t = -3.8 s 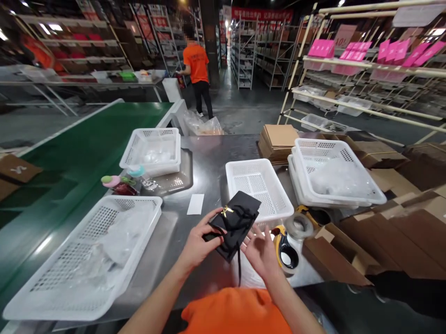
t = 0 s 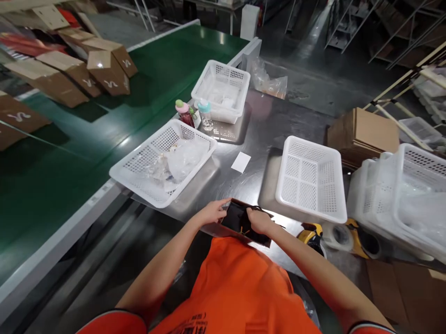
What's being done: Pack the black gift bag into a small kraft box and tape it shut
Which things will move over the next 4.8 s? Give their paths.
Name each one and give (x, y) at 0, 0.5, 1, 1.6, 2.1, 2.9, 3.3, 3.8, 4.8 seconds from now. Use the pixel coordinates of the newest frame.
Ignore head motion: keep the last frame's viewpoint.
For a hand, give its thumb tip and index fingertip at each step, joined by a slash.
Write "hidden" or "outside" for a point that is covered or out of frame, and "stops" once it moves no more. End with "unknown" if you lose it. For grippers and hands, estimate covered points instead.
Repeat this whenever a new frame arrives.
black gift bag with gold logo: (238, 219) (238, 224) (244, 224) (248, 224) (246, 224) (245, 223) (246, 223) (246, 223) (251, 199)
left hand: (226, 214)/(232, 200) (229, 215)/(236, 205) (239, 221)/(243, 219) (234, 225)/(242, 218) (234, 225)/(240, 218) (236, 224)/(241, 218) (226, 210)/(230, 203) (232, 215)/(231, 211) (230, 178)/(218, 181)
right hand: (253, 220)/(247, 215) (249, 222)/(242, 210) (253, 229)/(247, 220) (259, 224)/(253, 220) (255, 222)/(252, 219) unknown

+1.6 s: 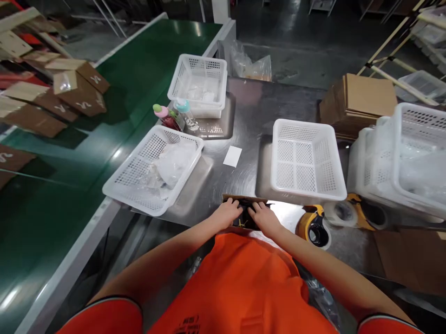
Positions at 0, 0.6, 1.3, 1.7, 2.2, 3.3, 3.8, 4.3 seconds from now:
black gift bag with gold logo: (244, 216) (243, 216) (242, 216) (243, 216) (243, 216) (233, 193) (250, 215) (258, 231)
small kraft box: (245, 212) (245, 212) (245, 212) (242, 217) (243, 218) (228, 219) (217, 213) (217, 213)
left hand: (231, 220)/(238, 212) (231, 220)/(237, 212) (233, 218)/(238, 212) (220, 206)/(223, 199) (227, 210)/(226, 206) (199, 176)/(192, 181) (244, 208)/(242, 203) (268, 230)/(265, 211)

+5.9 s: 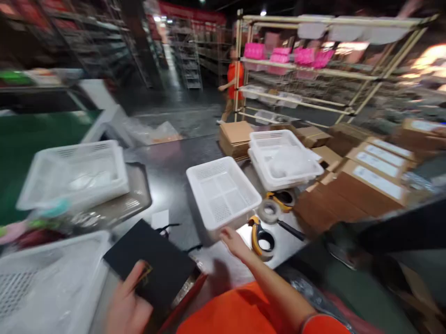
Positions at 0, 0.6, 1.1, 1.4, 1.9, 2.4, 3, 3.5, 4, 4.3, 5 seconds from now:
black gift bag with gold logo: (152, 267) (180, 271) (171, 274) (158, 285) (151, 295) (119, 292) (158, 299) (156, 311) (158, 306) (163, 298) (175, 288)
small kraft box: (190, 295) (190, 295) (190, 295) (190, 295) (190, 295) (154, 297) (166, 287) (165, 294) (169, 289) stops
left hand: (141, 262)/(136, 249) (172, 266)/(165, 258) (166, 271)/(162, 259) (150, 284)/(148, 270) (145, 296)/(146, 277) (128, 318)/(115, 311) (127, 319)/(133, 302) (138, 325)/(144, 307) (152, 322)/(165, 299) (155, 316)/(168, 295) (167, 304)/(176, 283)
right hand: (210, 235)/(211, 235) (185, 241)/(200, 215) (170, 256)/(187, 229) (163, 263)/(191, 221) (147, 292)/(159, 279) (126, 287)/(135, 279) (156, 296)/(161, 286) (162, 297)/(153, 295) (161, 299)/(150, 297) (170, 293)/(164, 291) (185, 291)/(176, 287)

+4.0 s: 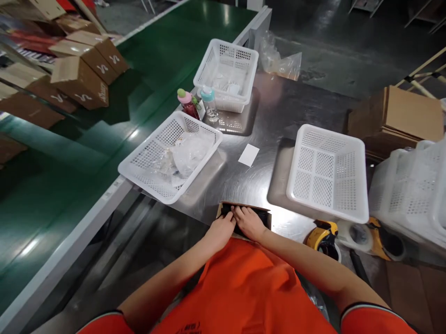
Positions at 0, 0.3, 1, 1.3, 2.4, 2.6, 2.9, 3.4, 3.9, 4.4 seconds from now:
black gift bag with gold logo: (233, 220) (239, 219) (244, 219) (250, 220) (246, 223) (246, 223) hidden hidden hidden hidden
small kraft box: (245, 220) (245, 220) (245, 220) (244, 217) (245, 222) (246, 222) (246, 221) (245, 223) (243, 223) (252, 227)
left hand: (227, 225)/(236, 218) (230, 223)/(238, 218) (235, 222)/(244, 215) (244, 225)/(253, 220) (235, 216)/(225, 192) (230, 223)/(234, 214) (236, 221)/(234, 214) (232, 232)/(242, 218) (230, 232)/(241, 222) (238, 234)/(248, 224)
right hand: (237, 218)/(230, 208) (245, 222)/(240, 215) (249, 228)/(243, 217) (264, 216)/(257, 207) (258, 221)/(262, 208) (260, 223)/(262, 224) (263, 219)/(262, 222) (255, 228)/(260, 209) (249, 244)/(247, 225) (312, 248)/(314, 250)

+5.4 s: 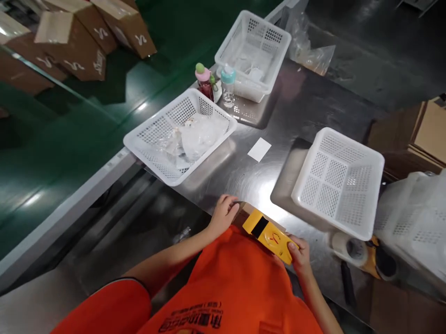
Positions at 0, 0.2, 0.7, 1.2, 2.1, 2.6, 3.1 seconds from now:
small kraft box: (245, 217) (242, 215) (233, 211) (237, 211) (241, 220) (263, 231) (243, 212)
yellow tape dispenser: (269, 236) (267, 235) (260, 230) (257, 227) (260, 230) (311, 268) (281, 241)
left hand: (240, 205)/(243, 203) (250, 209)/(245, 217) (230, 200)/(228, 204) (234, 204)/(234, 209) (240, 235)/(252, 200) (239, 232)/(254, 208) (249, 233)/(262, 212)
right hand: (289, 242)/(284, 250) (286, 239)/(283, 249) (277, 234)/(283, 249) (272, 228)/(281, 245) (273, 230)/(279, 244) (318, 269)/(325, 284) (290, 244)/(295, 254)

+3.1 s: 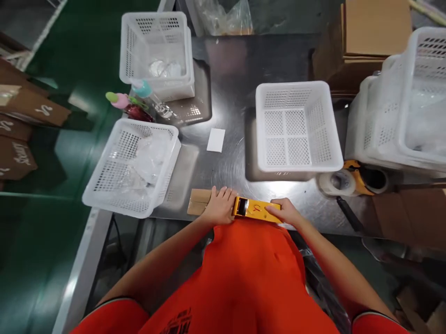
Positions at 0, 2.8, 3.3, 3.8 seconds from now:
yellow tape dispenser: (258, 210) (379, 263) (379, 263) (301, 211)

